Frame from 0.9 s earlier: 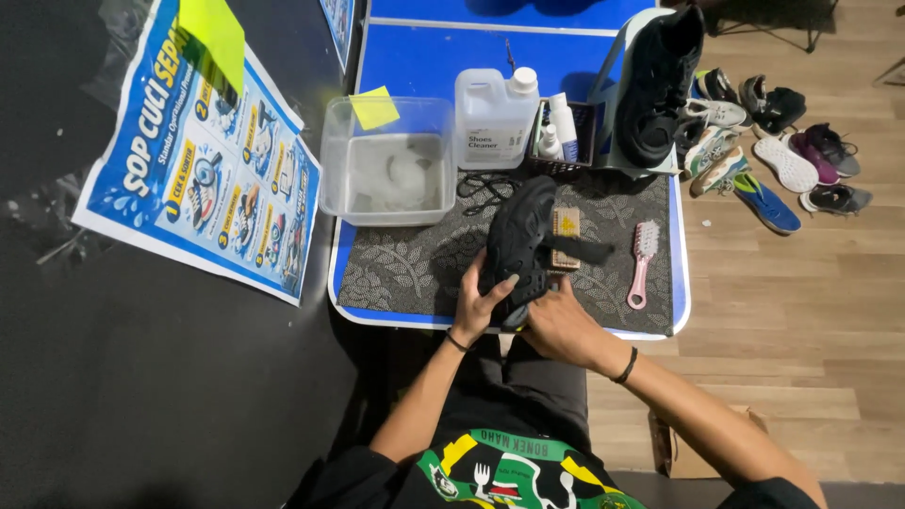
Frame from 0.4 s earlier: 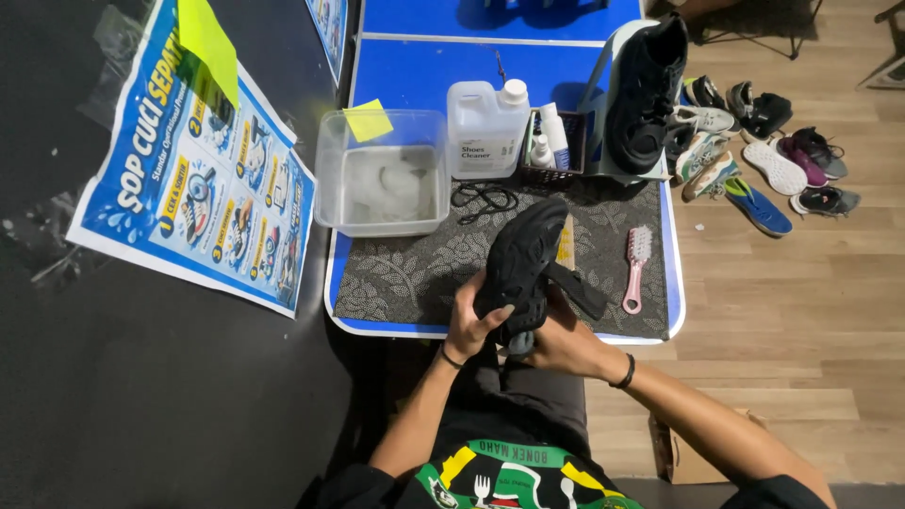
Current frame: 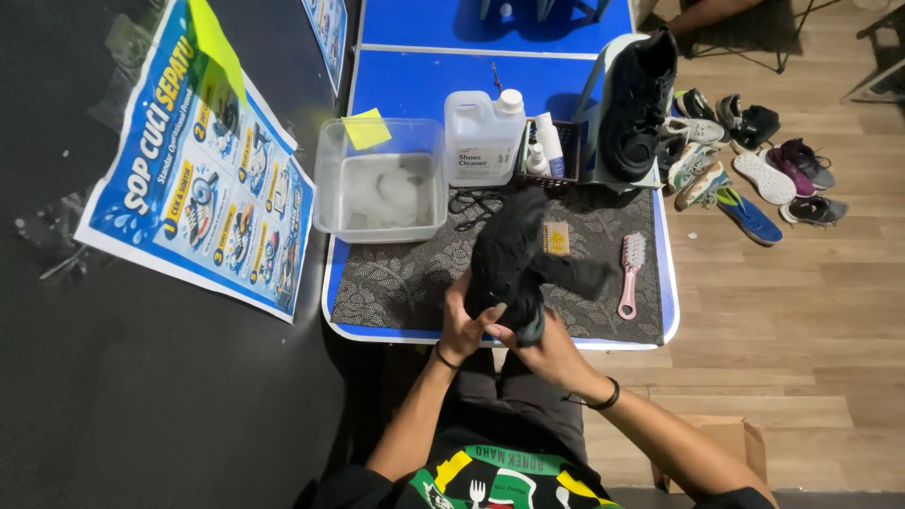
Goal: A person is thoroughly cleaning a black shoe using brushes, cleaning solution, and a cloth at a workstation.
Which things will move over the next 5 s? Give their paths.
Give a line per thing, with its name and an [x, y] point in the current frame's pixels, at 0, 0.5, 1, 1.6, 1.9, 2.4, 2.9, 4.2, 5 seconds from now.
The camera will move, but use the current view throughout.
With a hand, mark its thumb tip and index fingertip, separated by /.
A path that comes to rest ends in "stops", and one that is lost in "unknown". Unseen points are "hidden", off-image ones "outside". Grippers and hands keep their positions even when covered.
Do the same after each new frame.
black shoe: [508, 259] [521, 275] [509, 262] [519, 261] [515, 261] [522, 262] [514, 262] [490, 253] [477, 248]
dark grey and yellow cloth: [530, 329] [532, 347] [532, 332] [538, 329] [535, 329] [546, 335] [538, 329] [547, 281] [563, 315]
left hand: [501, 305]/[494, 272] [514, 293]/[504, 274] [499, 263]/[498, 252] [500, 264]/[499, 245] [495, 263]/[492, 243] [487, 283]/[493, 259] [480, 269]/[490, 239] [464, 271]/[464, 257] [441, 270]/[437, 250]
right hand: [497, 327]/[499, 319] [543, 335]/[527, 321] [543, 316]/[534, 312] [538, 298]/[527, 296] [538, 302]/[528, 302] [530, 319]/[522, 314] [529, 344]/[524, 310] [526, 309]/[535, 301] [546, 301]/[555, 305]

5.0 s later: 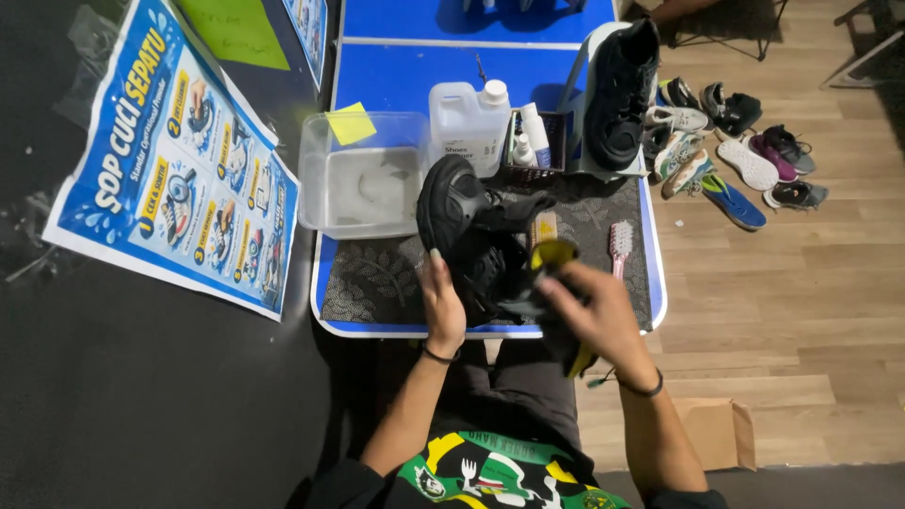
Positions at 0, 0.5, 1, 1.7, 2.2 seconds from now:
black shoe: [470, 238] [490, 232] [491, 240] [493, 245] [505, 243]
dark grey and yellow cloth: [557, 301] [629, 266] [597, 251] [536, 256] [549, 265]
left hand: [433, 261]/[429, 241] [456, 236]/[490, 225] [476, 249]/[466, 225] [516, 270]/[445, 208] [523, 301]/[479, 210]
right hand: [539, 287]/[548, 292] [674, 222]/[677, 222] [629, 222]/[634, 206] [541, 291]/[521, 276] [532, 294]/[510, 277]

